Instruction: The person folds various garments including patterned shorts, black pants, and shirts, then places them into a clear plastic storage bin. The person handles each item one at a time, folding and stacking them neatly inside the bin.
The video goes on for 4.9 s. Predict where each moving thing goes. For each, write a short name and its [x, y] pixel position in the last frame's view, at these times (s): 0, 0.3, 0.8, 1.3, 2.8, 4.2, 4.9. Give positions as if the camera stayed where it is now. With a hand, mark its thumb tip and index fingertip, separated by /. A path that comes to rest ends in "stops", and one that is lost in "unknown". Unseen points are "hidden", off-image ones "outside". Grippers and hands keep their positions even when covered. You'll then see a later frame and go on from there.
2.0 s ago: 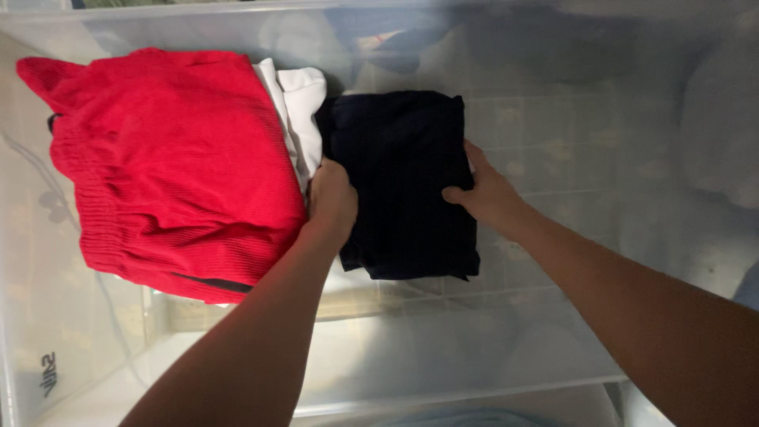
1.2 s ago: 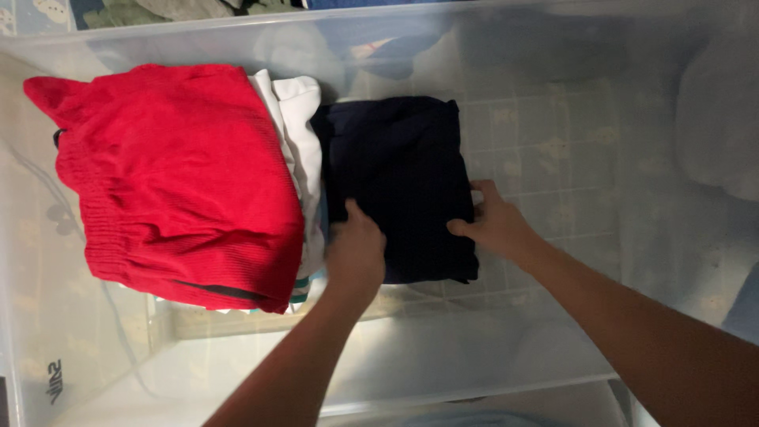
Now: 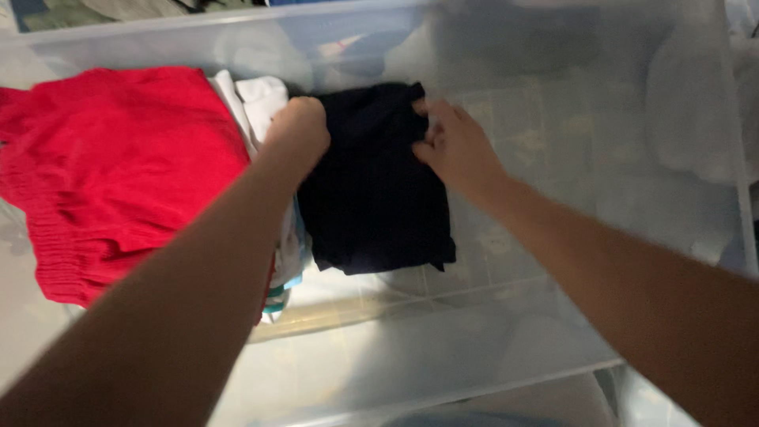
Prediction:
folded navy shorts: [374, 180] [382, 182] [382, 156] [379, 155] [323, 165] stops
left hand: [320, 127]/[316, 121] [328, 136]/[327, 129] [316, 95]/[321, 96] [367, 204]/[356, 177] outside outside/[737, 108] outside
right hand: [419, 150]/[421, 109] [412, 118]/[408, 102] [412, 104]/[413, 74] [432, 233]/[410, 184] outside outside outside

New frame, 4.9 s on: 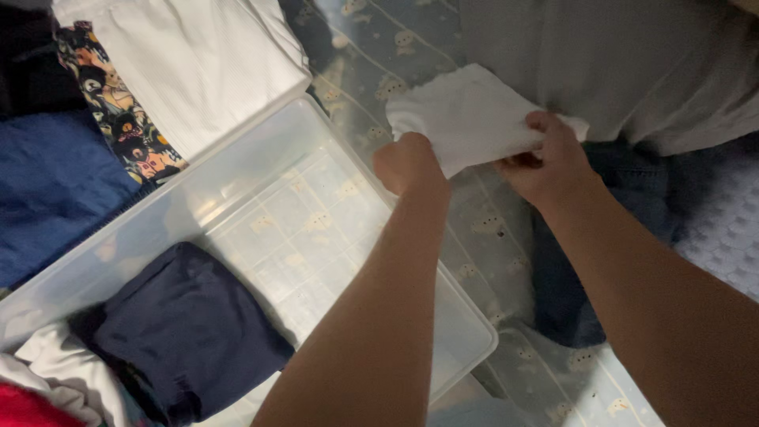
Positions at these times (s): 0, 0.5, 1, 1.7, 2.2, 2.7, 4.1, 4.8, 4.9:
white shorts with red-blue trim: [477, 119] [521, 118] [401, 406] outside outside outside [152, 396] stops
left hand: [418, 145]/[422, 151] [479, 215]/[471, 211] [145, 292]/[212, 255] outside outside outside outside/[79, 419] outside/[98, 424] [87, 424]/[85, 412]
right hand: [534, 119]/[530, 136] [585, 78]/[572, 76] [556, 415]/[363, 322] outside outside outside [178, 403]/[219, 354] outside/[241, 369] [209, 399]/[237, 344]

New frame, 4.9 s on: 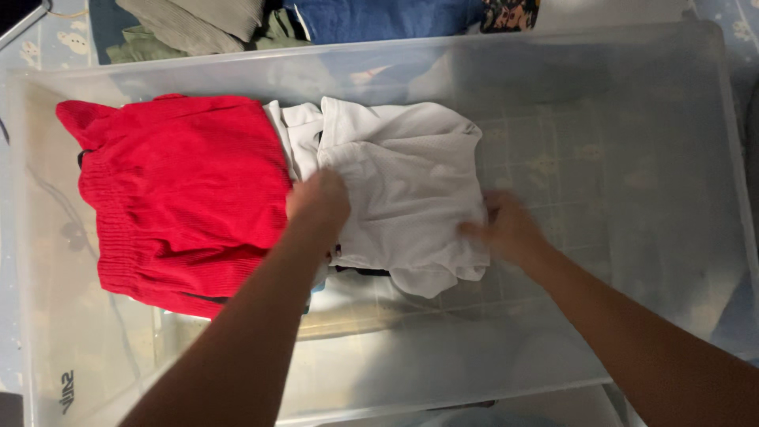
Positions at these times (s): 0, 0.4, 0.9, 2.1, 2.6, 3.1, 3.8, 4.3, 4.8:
white shorts with red-blue trim: [401, 196] [404, 194] [401, 170] [401, 189] [419, 190] [406, 194] [399, 194] [412, 199] [427, 200]
left hand: [338, 189]/[330, 182] [343, 165]/[338, 147] [322, 101]/[322, 98] [340, 234]/[313, 211] [324, 224]/[293, 205] [353, 237]/[348, 217] [344, 241]/[339, 209] [368, 249]/[354, 253] [448, 147]/[429, 161]
right hand: [460, 223]/[486, 197] [439, 158]/[437, 134] [441, 101]/[446, 92] [358, 227]/[326, 195] [366, 224]/[329, 197] [446, 219]/[486, 169] [457, 243]/[487, 188] [502, 262]/[506, 237] [620, 190]/[605, 172]

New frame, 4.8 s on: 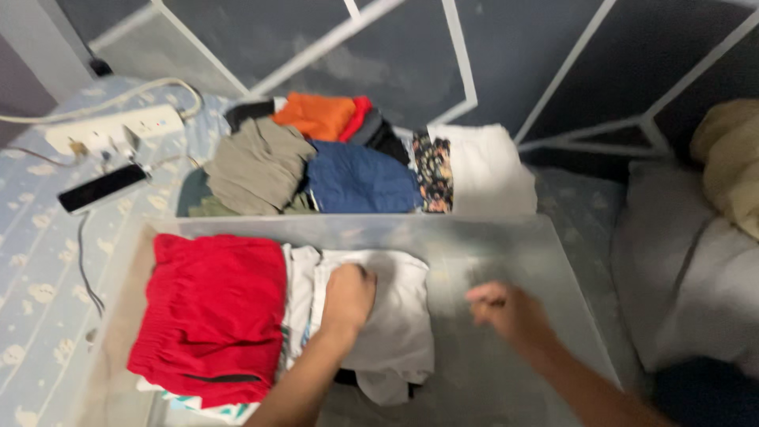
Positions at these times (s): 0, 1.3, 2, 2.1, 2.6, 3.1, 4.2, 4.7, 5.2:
white shorts with cartoon-print panel: [474, 172] [474, 173] [487, 163] [487, 159] [503, 152] [507, 147] [414, 273] [423, 290] [416, 299]
left hand: [373, 271]/[364, 280] [420, 196]/[390, 201] [428, 188]/[428, 191] [433, 178]/[430, 178] [435, 165]/[435, 165] [420, 177]/[421, 175] [336, 274]/[357, 249] [338, 303]/[349, 272] [333, 298]/[342, 282]
right hand: [475, 305]/[470, 296] [514, 211]/[523, 206] [531, 170]/[520, 174] [534, 162]/[522, 168] [550, 142]/[530, 138] [551, 121]/[515, 114] [473, 136]/[404, 147] [471, 202]/[430, 203] [457, 272]/[434, 279]

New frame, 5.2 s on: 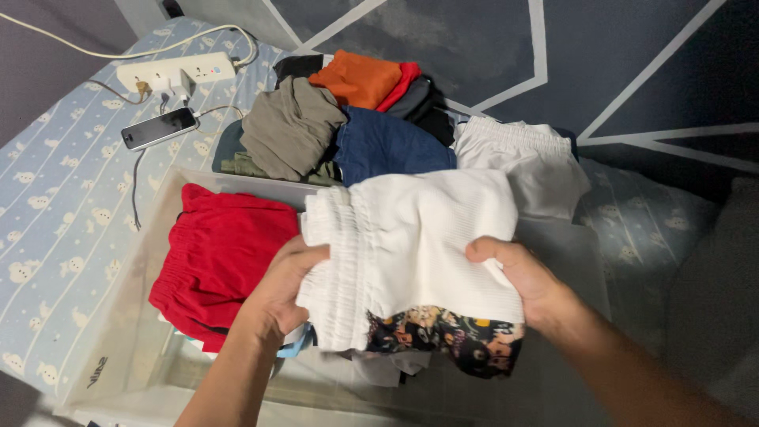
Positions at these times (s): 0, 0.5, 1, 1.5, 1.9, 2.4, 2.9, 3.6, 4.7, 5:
white shorts with cartoon-print panel: [413, 267] [410, 279] [374, 283] [391, 300] [390, 293] [385, 291] [384, 288] [385, 287] [394, 296] [394, 296]
left hand: [331, 249]/[346, 237] [337, 263]/[348, 231] [321, 254]/[324, 233] [345, 272]/[336, 270] [343, 257]/[322, 241] [348, 243]/[349, 227] [345, 258]/[346, 227] [338, 280]/[344, 262] [425, 197]/[418, 200] [478, 154]/[470, 161]
right hand: [469, 249]/[446, 253] [467, 260]/[449, 271] [414, 271]/[428, 257] [423, 297]/[440, 276] [424, 289]/[461, 255] [360, 287]/[359, 247] [364, 334]/[350, 300] [413, 289]/[425, 254] [521, 237]/[521, 226] [589, 192]/[588, 185]

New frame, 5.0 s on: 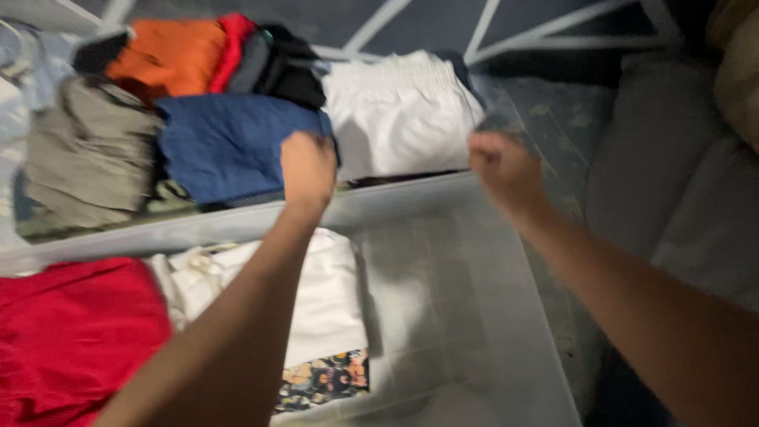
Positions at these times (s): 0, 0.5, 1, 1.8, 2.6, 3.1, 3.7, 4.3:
plain white elastic-waist shorts: [401, 116] [401, 116] [403, 105] [405, 103] [414, 83] [433, 101] [461, 175] [315, 370]
left hand: [328, 138]/[324, 150] [344, 136]/[325, 146] [353, 143]/[351, 156] [356, 152]/[345, 166] [372, 116]/[370, 116] [441, 156]/[442, 171] [295, 191]/[308, 188] [116, 327]/[195, 295]
right hand: [470, 153]/[470, 140] [465, 147]/[491, 135] [457, 136]/[464, 147] [446, 111]/[450, 121] [463, 71]/[454, 79] [486, 63]/[462, 58] [600, 18]/[502, 38] [383, 286]/[357, 244]

